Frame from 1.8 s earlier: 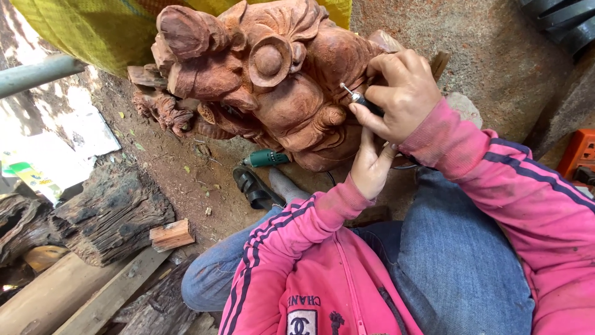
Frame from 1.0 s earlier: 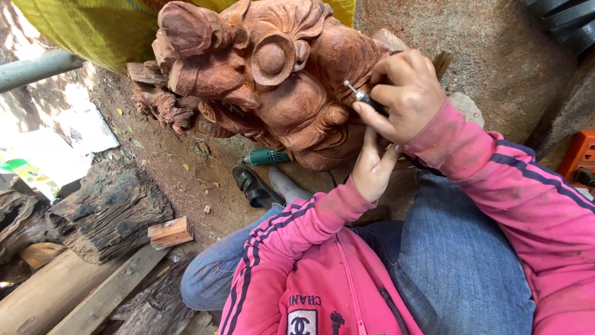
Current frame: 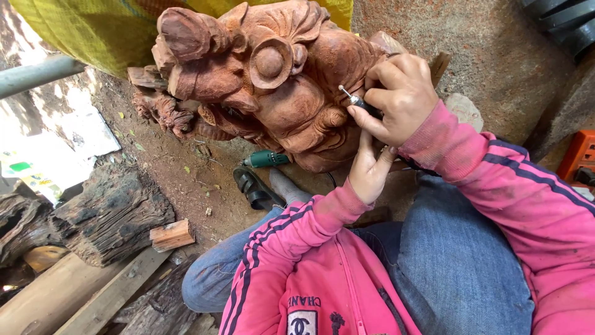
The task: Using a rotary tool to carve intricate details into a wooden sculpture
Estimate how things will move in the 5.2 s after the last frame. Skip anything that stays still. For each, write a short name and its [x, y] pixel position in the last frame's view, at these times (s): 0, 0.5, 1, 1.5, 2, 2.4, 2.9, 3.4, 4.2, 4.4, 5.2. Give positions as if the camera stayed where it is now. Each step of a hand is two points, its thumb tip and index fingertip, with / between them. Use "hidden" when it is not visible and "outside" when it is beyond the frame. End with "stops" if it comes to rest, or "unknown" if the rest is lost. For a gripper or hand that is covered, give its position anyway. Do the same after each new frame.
black pen-style rotary carving tool: [384, 126] [384, 123] [385, 120] [384, 121] [402, 121] [415, 113] [417, 104] [423, 100] [428, 100] [426, 97] [425, 95]
left hand: [395, 147]/[381, 115] [395, 144]/[384, 113] [395, 141]/[383, 109] [394, 141]/[380, 109] [407, 142]/[403, 115] [419, 131]/[413, 104] [426, 115]/[420, 95] [432, 115]/[422, 89] [440, 115]/[432, 89] [437, 113]/[423, 84] [433, 112]/[419, 84]
right hand: [355, 108]/[368, 103] [356, 105]/[370, 101] [357, 102]/[369, 95] [356, 103]/[370, 99] [382, 92]/[390, 91] [393, 78]/[402, 80] [389, 66]/[403, 68] [395, 63]/[407, 64] [401, 65]/[409, 65] [399, 63]/[408, 64] [395, 63]/[404, 62]

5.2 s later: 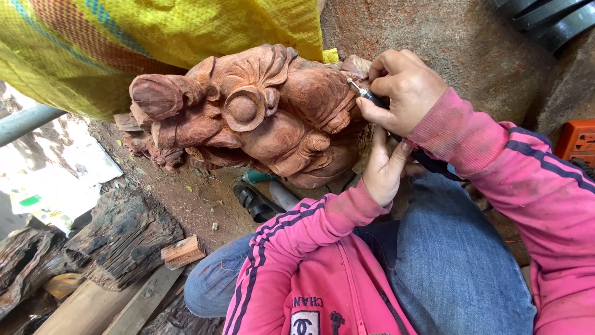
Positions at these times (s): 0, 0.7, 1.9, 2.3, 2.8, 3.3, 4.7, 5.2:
black pen-style rotary carving tool: [398, 126] [395, 115] [400, 116] [399, 117] [400, 119] [401, 122] [406, 132] [410, 136]
left hand: [407, 142]/[394, 111] [403, 130]/[396, 103] [414, 130]/[405, 100] [413, 132]/[404, 102] [413, 133]/[405, 103] [416, 135]/[408, 108] [420, 148]/[410, 117] [423, 152]/[410, 117]
right hand: [366, 100]/[375, 97] [359, 86]/[371, 82] [368, 92]/[378, 89] [367, 95]/[377, 90] [367, 97]/[377, 91] [369, 100]/[379, 93] [372, 112]/[376, 107] [382, 113]/[390, 112]

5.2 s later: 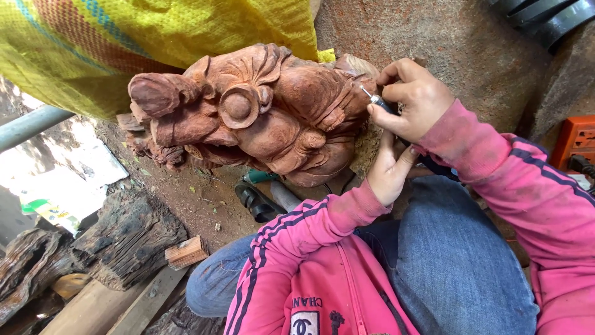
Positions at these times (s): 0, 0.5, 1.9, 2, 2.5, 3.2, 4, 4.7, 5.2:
black pen-style rotary carving tool: [403, 131] [387, 151] [354, 171] [353, 178] [353, 195] [353, 174] [350, 165] stops
left hand: [416, 147]/[403, 113] [400, 170]/[385, 134] [364, 186]/[360, 169] [364, 193]/[361, 175] [363, 206]/[358, 190] [361, 186]/[359, 164] [358, 170]/[355, 148] stops
right hand: [375, 109]/[383, 107] [357, 135]/[374, 132] [331, 156]/[342, 152] [335, 166]/[345, 162] [338, 185]/[353, 181] [330, 159]/[339, 157] [319, 146]/[334, 149] [320, 144]/[336, 147] [321, 144]/[339, 147]

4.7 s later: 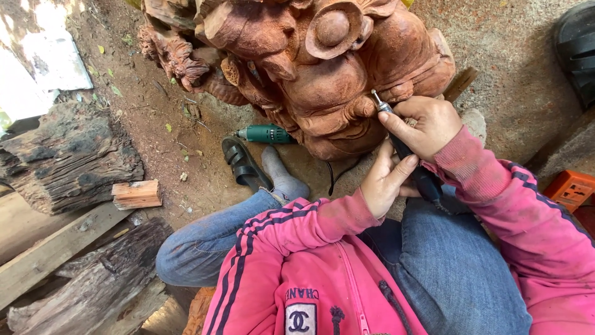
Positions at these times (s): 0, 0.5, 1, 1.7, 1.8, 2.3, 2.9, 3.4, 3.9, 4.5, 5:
black pen-style rotary carving tool: [404, 149] [406, 150] [408, 150] [409, 149] [409, 149] [408, 149] [409, 150] [409, 151] [408, 178] [336, 219] [334, 206]
left hand: [412, 156]/[409, 135] [412, 156]/[410, 135] [413, 157]/[411, 136] [416, 155]/[414, 133] [415, 154]/[413, 133] [413, 157]/[413, 137] [414, 157]/[413, 137] [415, 157]/[415, 136] [403, 196]/[408, 168] [319, 240]/[336, 223] [321, 219]/[339, 215]
right hand: [385, 116]/[396, 127] [386, 117]/[398, 128] [386, 118]/[397, 127] [389, 118]/[399, 129] [388, 116]/[399, 126] [388, 116]/[397, 127] [389, 117]/[399, 129] [388, 119]/[398, 131] [419, 158]/[413, 152] [352, 209]/[356, 205] [333, 192]/[341, 195]

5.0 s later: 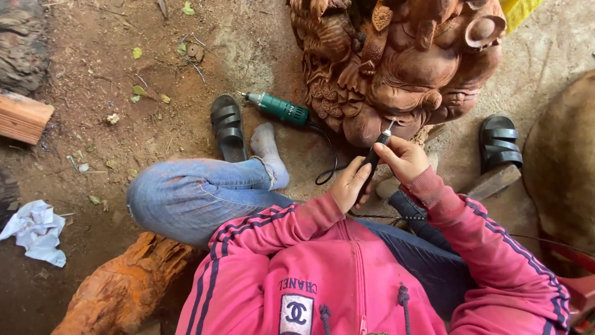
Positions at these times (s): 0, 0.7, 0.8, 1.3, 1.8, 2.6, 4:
black pen-style rotary carving tool: [373, 159] [377, 110] [378, 101] [378, 88] stops
left hand: [365, 165]/[375, 168] [370, 116]/[379, 109] [372, 111]/[369, 97] [372, 92]/[371, 67] [374, 96]/[367, 69] stops
right hand: [375, 147]/[374, 155] [378, 103]/[372, 108] [379, 94]/[374, 97] [378, 82]/[375, 83] stops

